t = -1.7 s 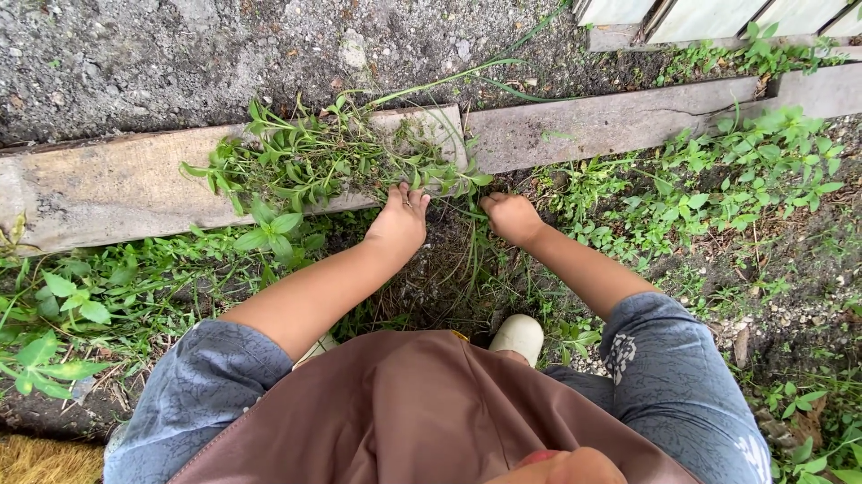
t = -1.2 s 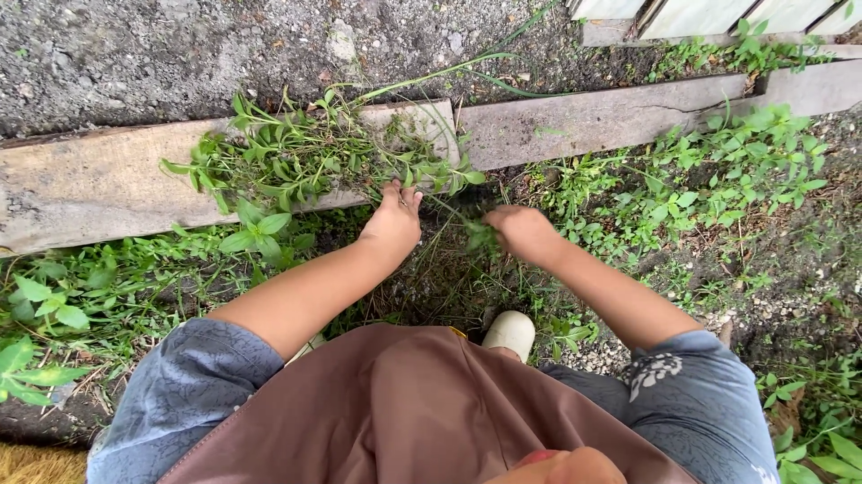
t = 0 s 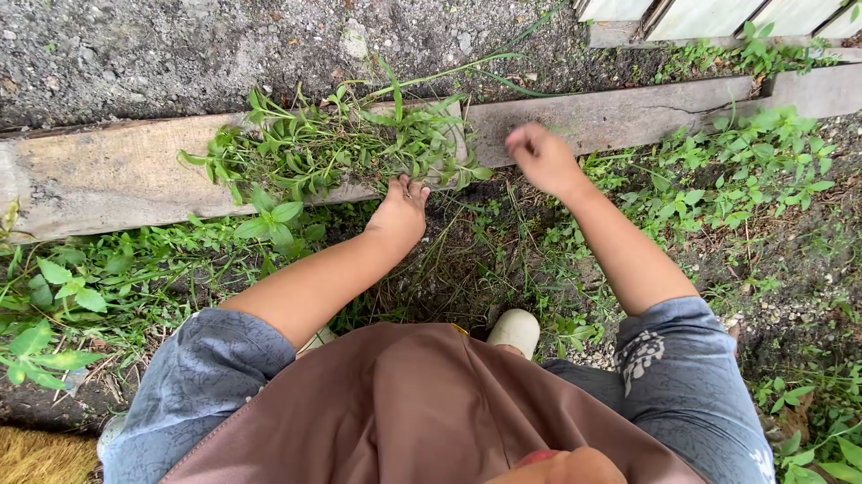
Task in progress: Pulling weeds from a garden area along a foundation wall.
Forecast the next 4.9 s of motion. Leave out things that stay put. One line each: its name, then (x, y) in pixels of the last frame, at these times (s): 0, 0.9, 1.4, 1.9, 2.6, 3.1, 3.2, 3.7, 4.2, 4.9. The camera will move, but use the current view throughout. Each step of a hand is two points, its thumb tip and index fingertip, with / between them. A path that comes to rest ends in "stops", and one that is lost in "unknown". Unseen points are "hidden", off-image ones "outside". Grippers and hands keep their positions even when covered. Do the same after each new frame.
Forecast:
small weed sprig: hidden hidden hidden hidden hidden (489, 207) (484, 211) (481, 222) (473, 233) (491, 188)
right hand: (515, 151)/(509, 145) (512, 214)/(517, 213) (515, 197)/(510, 189) (485, 209)/(487, 198) (492, 208)/(491, 193) (488, 211)/(491, 204) (486, 214)/(483, 209) (487, 221)/(478, 224) (481, 239)/(465, 232) (493, 179)/(476, 187)

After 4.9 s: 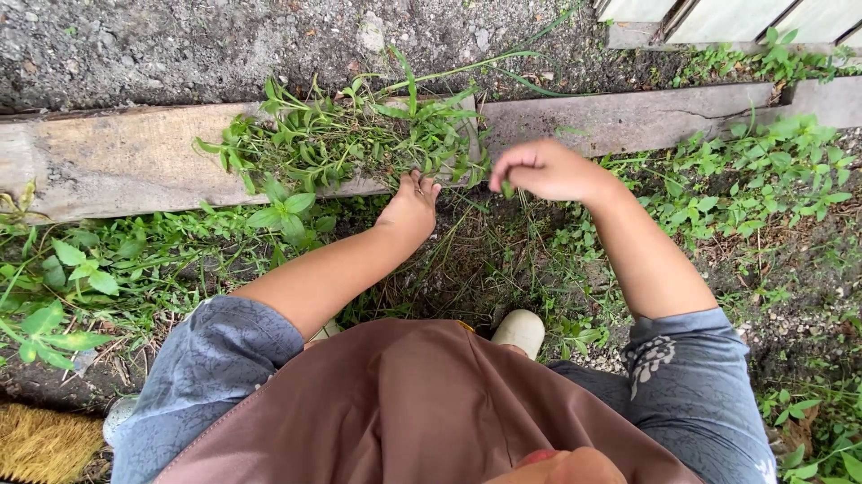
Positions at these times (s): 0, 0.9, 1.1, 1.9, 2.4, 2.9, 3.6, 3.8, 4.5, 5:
right hand: (511, 180)/(493, 186) (673, 173)/(668, 173) (655, 215)/(654, 199) (575, 249)/(581, 249) (593, 253)/(595, 250) (596, 260)/(601, 262) (562, 230)/(586, 253) (570, 238)/(585, 253) (581, 230)/(579, 243) (571, 247)/(574, 250)

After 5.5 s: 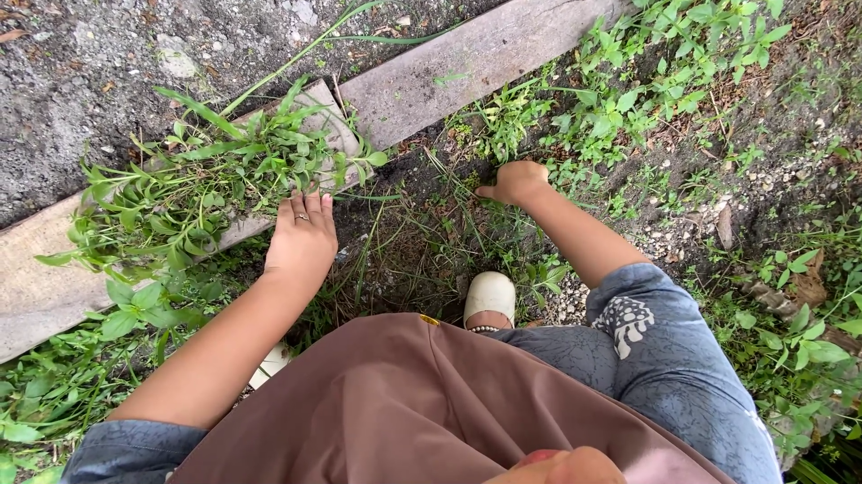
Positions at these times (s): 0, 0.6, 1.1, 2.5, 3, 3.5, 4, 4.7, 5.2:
handful of small weeds with soil: (490, 192) (509, 199) (525, 177) (521, 179) (527, 195) (525, 180) (505, 201) (535, 172) (516, 206)
right hand: (476, 193)/(508, 191) (506, 193)/(511, 190) (519, 173)/(527, 172) (521, 181)/(528, 179) (527, 197)/(540, 191) (524, 183)/(535, 192) (495, 210)/(516, 199) (528, 177)/(540, 178) (511, 212)/(524, 201)

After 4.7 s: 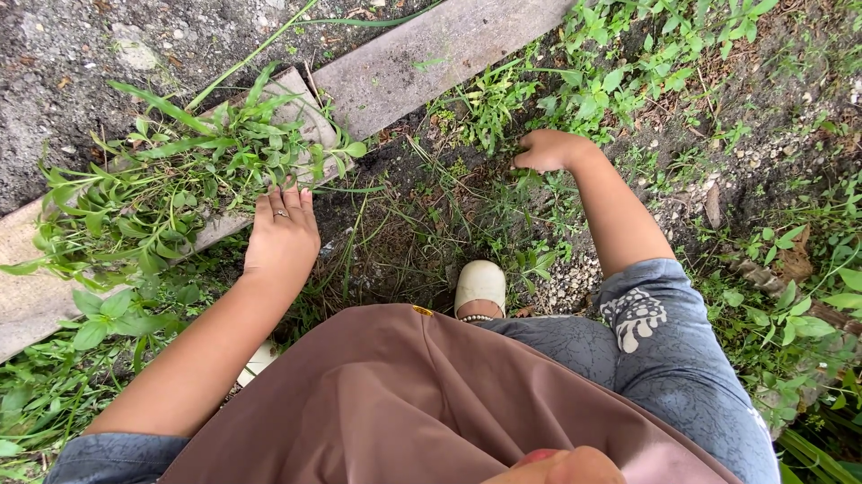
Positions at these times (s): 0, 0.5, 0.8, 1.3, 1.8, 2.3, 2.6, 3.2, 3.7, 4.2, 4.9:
handful of small weeds with soil: (521, 159) (503, 193) (508, 189) (527, 170) (538, 143) (575, 164) (636, 174) (613, 171) (460, 32) (288, 89) (208, 152)
right hand: (514, 164)/(526, 164) (498, 200)/(512, 188) (512, 190)/(519, 184) (532, 181)/(543, 184) (536, 153)/(537, 149) (571, 177)/(572, 166) (637, 188)/(641, 187) (606, 182)/(617, 170) (460, 52)/(473, 36) (315, 89)/(305, 79) (403, 103)/(402, 69)

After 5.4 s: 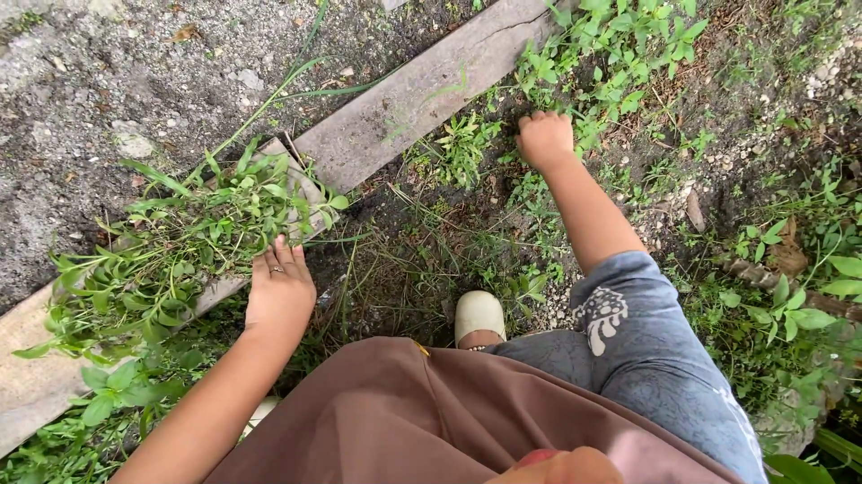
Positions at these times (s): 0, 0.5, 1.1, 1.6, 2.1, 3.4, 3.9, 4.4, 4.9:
bunch of leafy green weeds: (537, 110) (529, 129) (511, 135) (516, 153) (526, 143) (539, 115) (539, 113) (524, 77) (527, 80)
right hand: (521, 138)/(531, 131) (521, 143)/(525, 142) (493, 155)/(514, 140) (511, 158)/(516, 156) (540, 149)/(538, 148) (539, 131)/(540, 125) (538, 138)/(534, 135) (508, 103)/(508, 95) (516, 106)/(521, 98)

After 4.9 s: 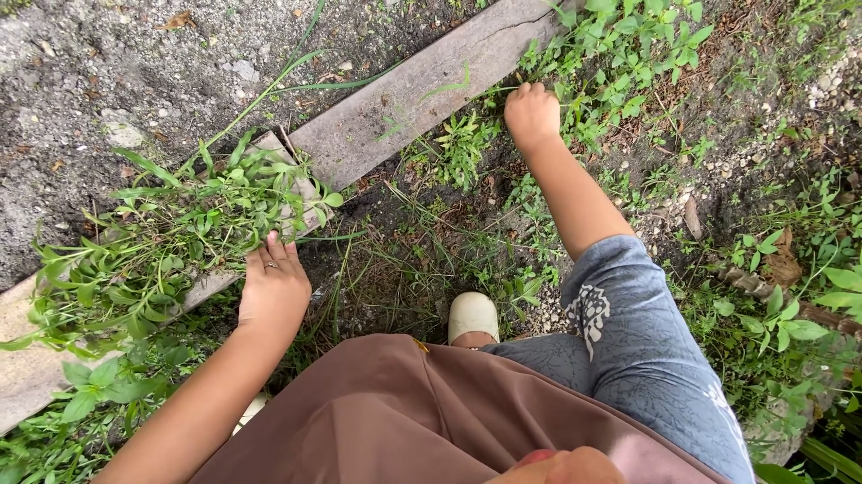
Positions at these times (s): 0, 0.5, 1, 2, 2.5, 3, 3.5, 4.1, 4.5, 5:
bunch of leafy green weeds: (532, 83) (539, 70) (542, 69) (560, 56) (556, 58) (552, 96) (549, 67) (549, 81) (552, 94) (587, 29)
right hand: (520, 109)/(525, 101) (524, 112)/(532, 103) (528, 94)/(528, 86) (544, 86)/(543, 74) (543, 81)/(547, 72) (550, 135)/(556, 135) (532, 88)/(533, 79) (533, 104)/(538, 99) (576, 103)/(583, 105) (562, 58)/(571, 47)

